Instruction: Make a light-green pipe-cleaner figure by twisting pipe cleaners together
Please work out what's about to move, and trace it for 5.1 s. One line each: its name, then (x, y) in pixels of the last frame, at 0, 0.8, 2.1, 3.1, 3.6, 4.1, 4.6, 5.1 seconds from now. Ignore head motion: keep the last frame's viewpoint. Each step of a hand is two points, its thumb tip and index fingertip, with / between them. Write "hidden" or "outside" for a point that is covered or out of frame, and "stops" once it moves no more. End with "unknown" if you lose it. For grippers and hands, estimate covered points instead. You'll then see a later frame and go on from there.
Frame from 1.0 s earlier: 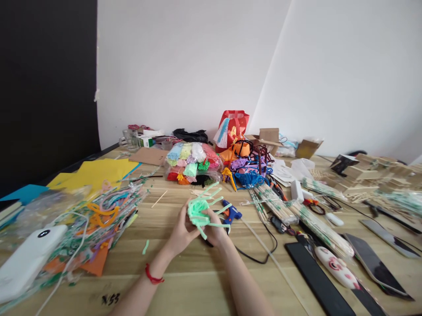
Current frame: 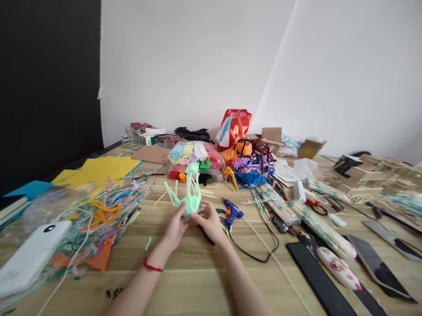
light-green pipe-cleaner figure: (190, 204) (190, 206) (189, 204) (190, 207) (195, 214) (192, 219) (194, 213) (192, 221)
left hand: (186, 203)/(193, 202) (188, 205)/(193, 204) (193, 209)/(189, 202) (187, 207)/(193, 208) (188, 208)/(185, 199) (187, 205)/(191, 205) (190, 209)/(189, 207) (191, 213)/(192, 212)
right hand: (193, 215)/(199, 203) (198, 209)/(199, 211) (202, 207)/(201, 206) (201, 209)/(200, 206) (201, 208)/(200, 211) (199, 211)/(199, 212) (188, 216)/(190, 206) (201, 215)/(192, 208)

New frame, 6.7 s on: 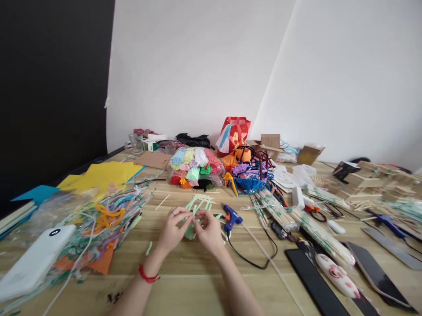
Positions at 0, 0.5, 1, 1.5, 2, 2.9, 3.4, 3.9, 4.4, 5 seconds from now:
light-green pipe-cleaner figure: (193, 221) (197, 222) (198, 224) (200, 223) (204, 227) (200, 225) stops
left hand: (192, 218)/(195, 217) (199, 227)/(201, 227) (200, 226)/(200, 229) (201, 228)/(203, 228) (203, 233)/(206, 236) (201, 226)/(201, 230) (202, 228)/(203, 231) (202, 228)/(203, 229) (203, 229)/(205, 232) (203, 230)/(205, 233)
right hand: (194, 219)/(196, 214) (203, 212)/(204, 210) (200, 222)/(199, 222) (203, 220)/(202, 222) (221, 208)/(222, 206) (213, 204)/(207, 207) (210, 208)/(206, 208) (210, 209)/(207, 207) (210, 208)/(207, 209) (208, 212)/(204, 211)

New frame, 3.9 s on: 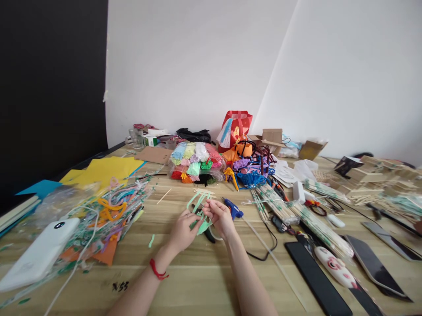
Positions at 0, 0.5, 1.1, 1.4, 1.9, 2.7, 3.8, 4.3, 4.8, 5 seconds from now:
right hand: (211, 203)/(207, 201) (211, 202)/(208, 203) (209, 206)/(205, 204) (208, 205)/(206, 203) (208, 204)/(208, 205) (207, 204)/(206, 203) (203, 211)/(203, 206) (201, 217)/(202, 210) (198, 218)/(199, 212) (196, 219)/(196, 211)

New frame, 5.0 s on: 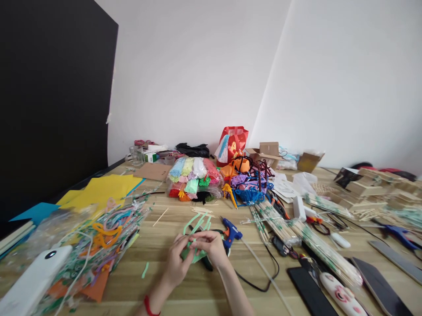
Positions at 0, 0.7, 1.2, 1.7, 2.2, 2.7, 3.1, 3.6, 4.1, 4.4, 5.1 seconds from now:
light-green pipe-cleaner figure: (194, 247) (194, 251) (193, 251) (191, 246) (183, 263) (186, 264) (183, 265) (184, 269) (186, 266) stops
left hand: (195, 248)/(198, 242) (188, 239)/(193, 239) (190, 239)/(190, 245) (188, 237)/(189, 238) (184, 238)/(185, 240) (186, 236)/(186, 238) (185, 237)/(187, 239) (182, 236)/(183, 240) (182, 239)/(184, 244) (182, 241)/(180, 246) (185, 240)/(184, 244)
right hand: (193, 246)/(193, 236) (191, 244)/(195, 236) (187, 251)/(189, 250) (187, 245)/(187, 245) (184, 244)/(179, 244) (188, 239)/(185, 242) (186, 242)/(181, 244) (186, 243)/(184, 245) (186, 242)/(188, 249) stops

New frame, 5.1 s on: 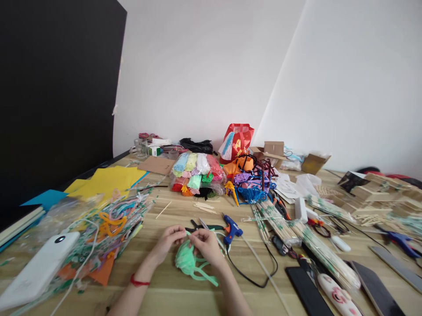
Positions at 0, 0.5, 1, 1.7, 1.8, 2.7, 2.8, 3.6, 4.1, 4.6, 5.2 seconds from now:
left hand: (187, 235)/(185, 238) (185, 232)/(182, 236) (188, 231)/(187, 229) (191, 235)/(191, 234) (192, 236)/(190, 236) (188, 234)/(189, 236) (188, 234)/(189, 236) (187, 238)/(191, 239) unknown
right hand: (189, 236)/(189, 242) (188, 235)/(188, 240) (189, 236)/(188, 242) (191, 236)/(190, 242) (191, 236)/(190, 242) (191, 237)/(191, 243) (191, 237)/(191, 242) (184, 243)/(181, 248) unknown

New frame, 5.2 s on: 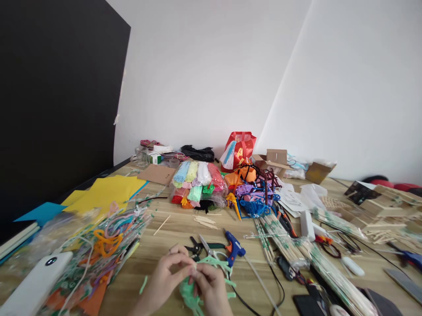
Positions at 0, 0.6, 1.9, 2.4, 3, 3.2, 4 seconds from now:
left hand: (194, 266)/(195, 271) (185, 268)/(186, 279) (191, 274)/(197, 268) (191, 274)/(196, 270) (193, 272)/(194, 277) (192, 272)/(191, 279) (182, 262)/(178, 244)
right hand: (192, 269)/(188, 283) (189, 273)/(184, 287) (192, 273)/(187, 289) (192, 275)/(186, 287) (193, 276)/(188, 290) (191, 278)/(187, 289) (194, 274)/(190, 279)

